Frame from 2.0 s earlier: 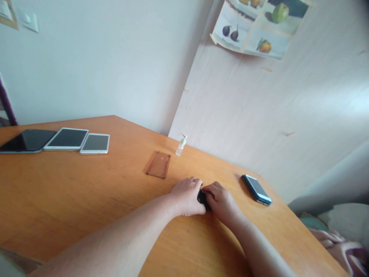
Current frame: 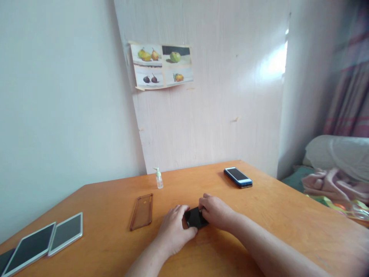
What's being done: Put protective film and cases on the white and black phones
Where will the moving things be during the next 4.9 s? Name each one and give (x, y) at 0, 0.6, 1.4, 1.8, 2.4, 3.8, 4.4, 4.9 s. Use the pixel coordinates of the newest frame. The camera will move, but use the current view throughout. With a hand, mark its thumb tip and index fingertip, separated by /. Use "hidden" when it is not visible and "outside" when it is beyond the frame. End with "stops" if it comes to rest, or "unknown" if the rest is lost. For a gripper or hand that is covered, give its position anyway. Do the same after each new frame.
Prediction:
right hand: (207, 211)/(202, 213) (208, 213)/(204, 214) (210, 211)/(207, 212) (210, 210)/(206, 211) (209, 203)/(204, 205) (216, 203)/(212, 204) (215, 205)/(212, 205) (209, 208)/(208, 208)

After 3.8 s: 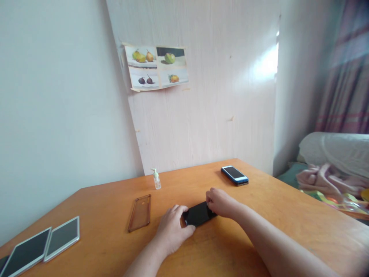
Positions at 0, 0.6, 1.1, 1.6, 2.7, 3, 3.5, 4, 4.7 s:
right hand: (213, 201)/(209, 203) (212, 203)/(209, 203) (207, 207)/(205, 207) (201, 208)/(201, 208) (209, 204)/(209, 204) (209, 210)/(209, 210) (213, 205)/(214, 206) (213, 208)/(213, 209) (213, 205)/(215, 206)

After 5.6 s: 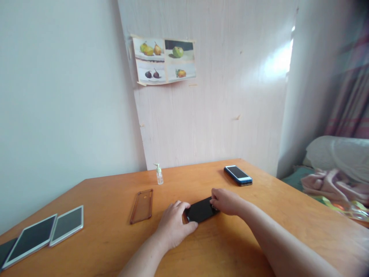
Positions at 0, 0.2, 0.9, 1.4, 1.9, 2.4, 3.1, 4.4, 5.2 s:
right hand: (214, 202)/(216, 202) (213, 202)/(215, 203) (215, 203)/(216, 204) (212, 211)/(213, 209) (210, 209)/(212, 208) (209, 208)/(211, 207) (210, 204)/(212, 203) (210, 200)/(212, 201) (211, 200)/(213, 200)

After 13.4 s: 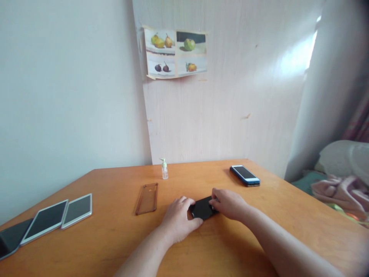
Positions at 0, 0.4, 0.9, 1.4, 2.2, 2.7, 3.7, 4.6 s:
left hand: (199, 222)/(197, 208) (200, 222)/(197, 208) (200, 221)/(197, 208) (200, 221)/(197, 207) (201, 222)/(194, 198) (203, 223)/(194, 196) (203, 223)/(196, 208) (201, 222)/(197, 207)
right hand: (213, 201)/(215, 201) (212, 202)/(214, 202) (215, 199)/(217, 200) (216, 196)/(219, 198) (202, 201)/(202, 205) (212, 198)/(212, 201) (218, 204)/(220, 207) (216, 202)/(219, 204)

